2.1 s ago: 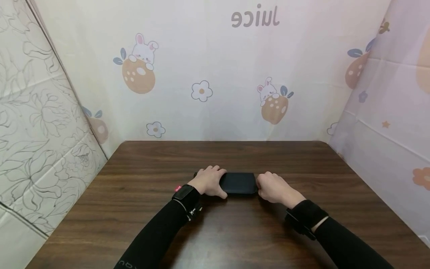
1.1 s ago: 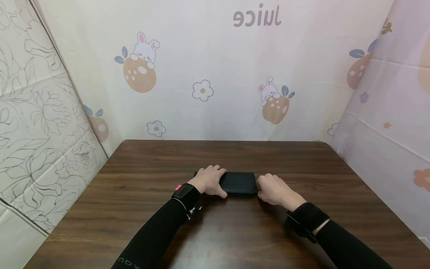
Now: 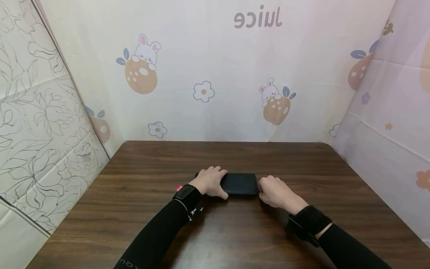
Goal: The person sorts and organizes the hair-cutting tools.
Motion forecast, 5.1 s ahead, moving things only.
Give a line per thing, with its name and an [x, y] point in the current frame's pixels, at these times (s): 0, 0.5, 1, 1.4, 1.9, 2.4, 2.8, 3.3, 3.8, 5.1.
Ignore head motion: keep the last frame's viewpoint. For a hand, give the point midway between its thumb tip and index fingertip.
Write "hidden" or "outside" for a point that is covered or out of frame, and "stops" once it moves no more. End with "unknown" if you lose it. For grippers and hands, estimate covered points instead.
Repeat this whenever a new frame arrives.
right hand: [270, 196] [270, 196] [270, 197] [270, 198] [270, 198] [270, 198] [269, 200] [267, 200] [267, 201] [258, 203]

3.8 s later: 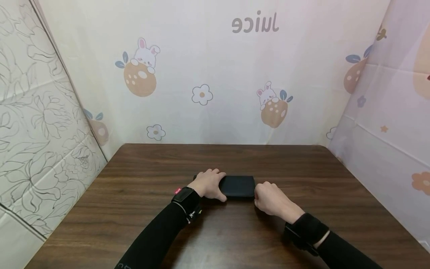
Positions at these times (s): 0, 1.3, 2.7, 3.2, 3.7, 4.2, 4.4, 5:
right hand: [265, 203] [256, 205] [253, 205] [251, 206] [248, 206] [245, 205] [243, 205] [241, 205]

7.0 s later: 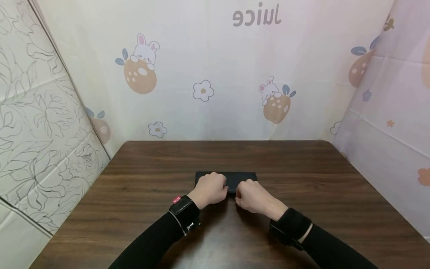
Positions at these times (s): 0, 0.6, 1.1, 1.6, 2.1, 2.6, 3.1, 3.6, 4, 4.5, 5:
left hand: [230, 192] [236, 201] [239, 201] [239, 202] [239, 203] stops
right hand: [244, 202] [243, 204] [243, 204] [246, 202] [246, 181] [243, 184] [246, 183] stops

